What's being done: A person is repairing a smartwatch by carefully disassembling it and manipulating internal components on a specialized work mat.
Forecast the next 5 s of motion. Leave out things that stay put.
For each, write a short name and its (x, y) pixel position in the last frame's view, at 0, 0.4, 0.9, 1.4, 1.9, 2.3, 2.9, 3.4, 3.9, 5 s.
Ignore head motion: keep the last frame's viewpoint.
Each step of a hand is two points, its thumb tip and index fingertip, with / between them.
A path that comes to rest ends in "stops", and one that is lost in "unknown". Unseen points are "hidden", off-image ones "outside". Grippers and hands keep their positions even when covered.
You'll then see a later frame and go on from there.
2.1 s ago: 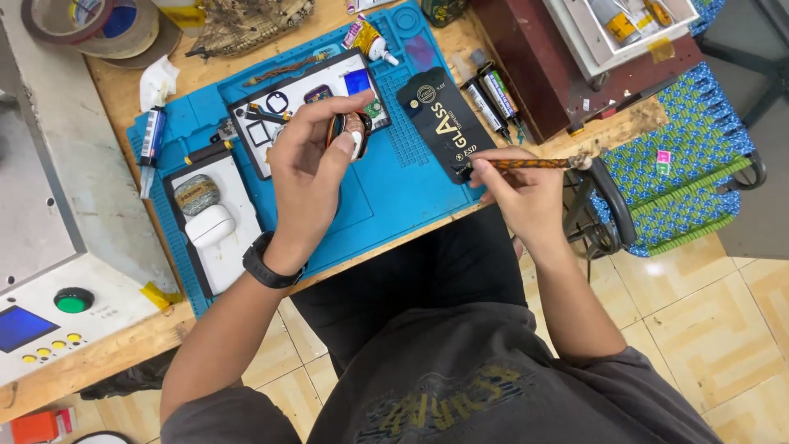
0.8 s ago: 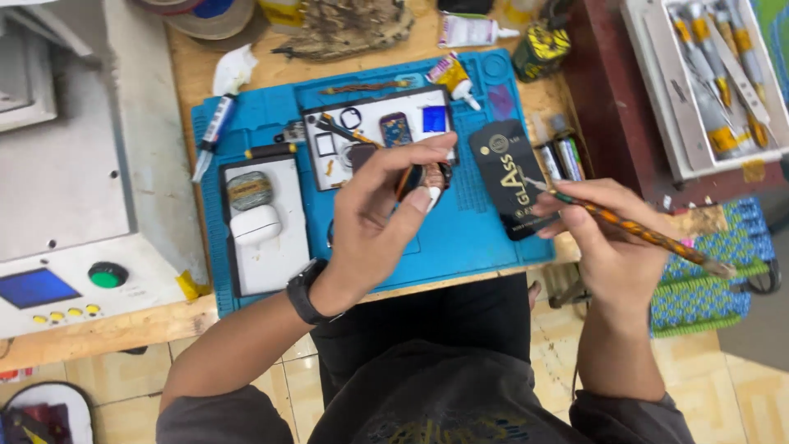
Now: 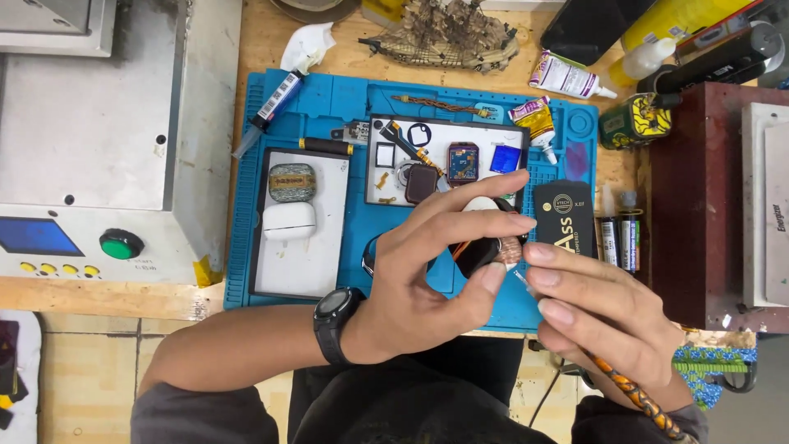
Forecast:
smartwatch body bound to a white case with copper wire: (486, 237) (487, 237) (488, 236) (510, 259) (512, 266) (504, 251) (495, 245) (494, 246) (496, 245) (487, 241)
orange and black patterned precision tool: (607, 368) (603, 368) (601, 365) (599, 323) (602, 343) (658, 324) (647, 344) (643, 342) (639, 345) (628, 349)
left hand: (504, 264)/(522, 223) (502, 259)/(522, 219) (507, 261)/(523, 221) (529, 284)/(545, 249) (532, 292)/(552, 264) (521, 274)/(541, 237) (515, 269)/(534, 243) (515, 271)/(534, 245) (516, 270)/(535, 243) (512, 263)/(525, 238)
right hand: (541, 334)/(547, 299) (538, 326)/(543, 294) (540, 325)/(541, 291) (536, 294)/(553, 283) (549, 333)/(564, 310) (614, 325)/(595, 292) (605, 337)/(560, 294) (601, 336)/(562, 291) (599, 333)/(563, 295) (570, 326)/(547, 285)

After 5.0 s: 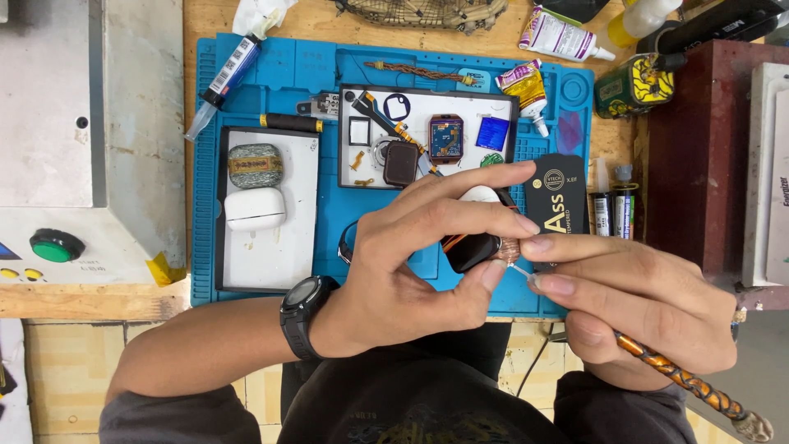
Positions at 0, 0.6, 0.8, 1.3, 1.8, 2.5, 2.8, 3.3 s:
orange and black patterned precision tool: (641, 352) (642, 349) (654, 344) (656, 343) (654, 340) (649, 336) stops
left hand: (510, 257)/(526, 229) (512, 255)/(523, 227) (512, 255)/(528, 227) (515, 252)/(529, 227) (511, 250)/(531, 227) (508, 247)/(526, 217) (506, 245)/(529, 211) (503, 242)/(529, 206)
right hand: (575, 326)/(548, 277) (570, 323)/(545, 271) (586, 320)/(554, 271) (585, 326)/(558, 275) (581, 319)/(552, 270) (572, 304)/(547, 269) (573, 297)/(551, 263) (585, 317)/(564, 268)

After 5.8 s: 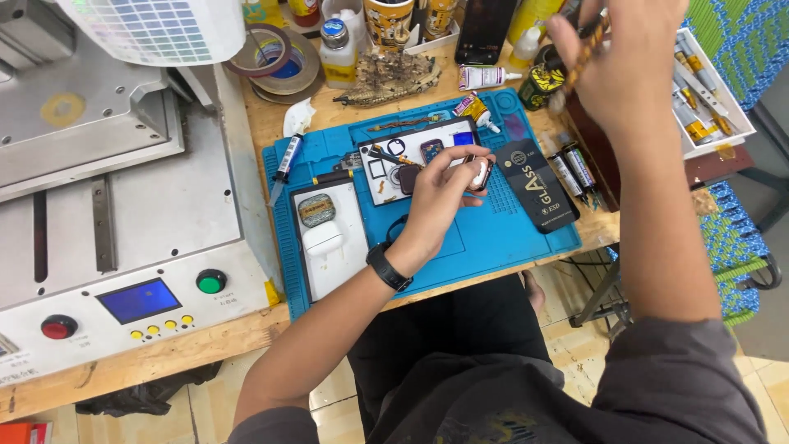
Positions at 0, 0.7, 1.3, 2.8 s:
smartwatch body bound to a white case with copper wire: (477, 174) (491, 165) (490, 160) (485, 135)
orange and black patterned precision tool: (583, 59) (637, 255) (612, 228) (656, 56)
left hand: (476, 161)/(488, 154) (491, 156)/(496, 146) (485, 156)/(490, 143) (478, 143)/(471, 114)
right hand: (562, 43)/(602, 51) (618, 225)/(581, 221) (569, 206)/(567, 211) (626, 38)/(610, 50)

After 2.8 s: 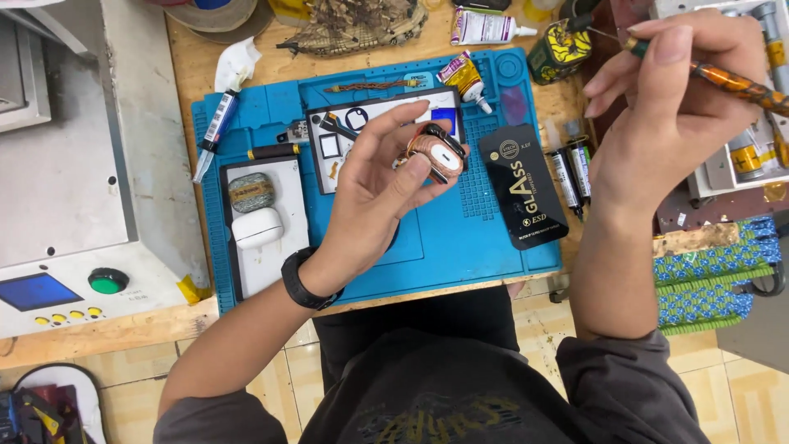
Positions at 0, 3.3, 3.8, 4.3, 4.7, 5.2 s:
smartwatch body bound to a white case with copper wire: (438, 153) hidden hidden (435, 192) (431, 215) (427, 231)
orange and black patterned precision tool: (715, 76) hidden hidden (481, 221) stops
thin copper wire bundle: hidden hidden hidden hidden outside (424, 307)
left hand: (423, 165)/(424, 116) (475, 199)/(462, 219) (408, 159)/(393, 184) (430, 230)/(442, 191) (439, 254)/(430, 229) (398, 253)/(417, 231)

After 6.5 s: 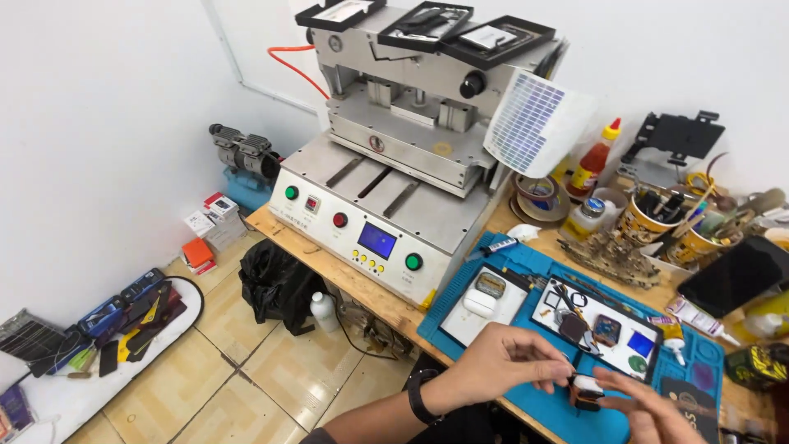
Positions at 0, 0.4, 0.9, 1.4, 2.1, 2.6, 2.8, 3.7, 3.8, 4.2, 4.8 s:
thin copper wire bundle: (586, 380) (578, 396) (690, 423) (656, 427) (677, 416) (644, 433) (652, 417) (485, 233) (477, 225) (433, 216) (428, 218)
shallow black tray with stained white lining: (339, 14) (339, 14) hidden hidden (311, 66) (408, 223) (425, 218) stops
left hand: (562, 369)/(569, 367) (530, 387)/(543, 381) (336, 31)/(286, 1) unknown
right hand: (636, 415)/(618, 374) (610, 403)/(594, 389) (630, 432)/(623, 419) (617, 442)/(610, 426) (629, 435)/(618, 424) (605, 435)/(600, 428) (618, 441)/(613, 432) (504, 269)/(501, 271) (487, 243)/(486, 249) (441, 207)/(444, 228) (496, 409)/(487, 403)

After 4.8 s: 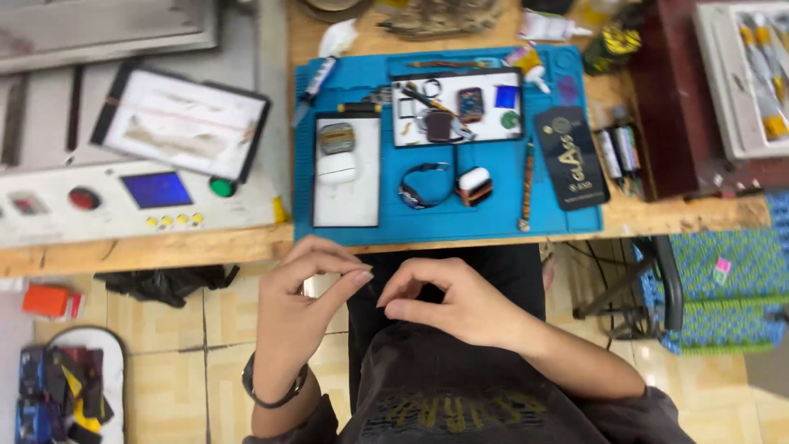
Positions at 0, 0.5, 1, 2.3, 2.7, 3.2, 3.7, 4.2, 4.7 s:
single fine wire strand: (374, 289) (406, 284) (413, 298) hidden (418, 293) hidden hidden hidden (486, 88)
left hand: (366, 274)/(365, 275) (391, 271)/(390, 267) (248, 183)/(220, 168) unknown
right hand: (386, 308)/(377, 304) (418, 300)/(417, 304) (428, 308)/(424, 317) (427, 300)/(426, 301) (432, 301)/(429, 305) (461, 278)/(460, 289) (517, 270)/(513, 282) (512, 55)/(513, 51) (493, 79)/(490, 79)

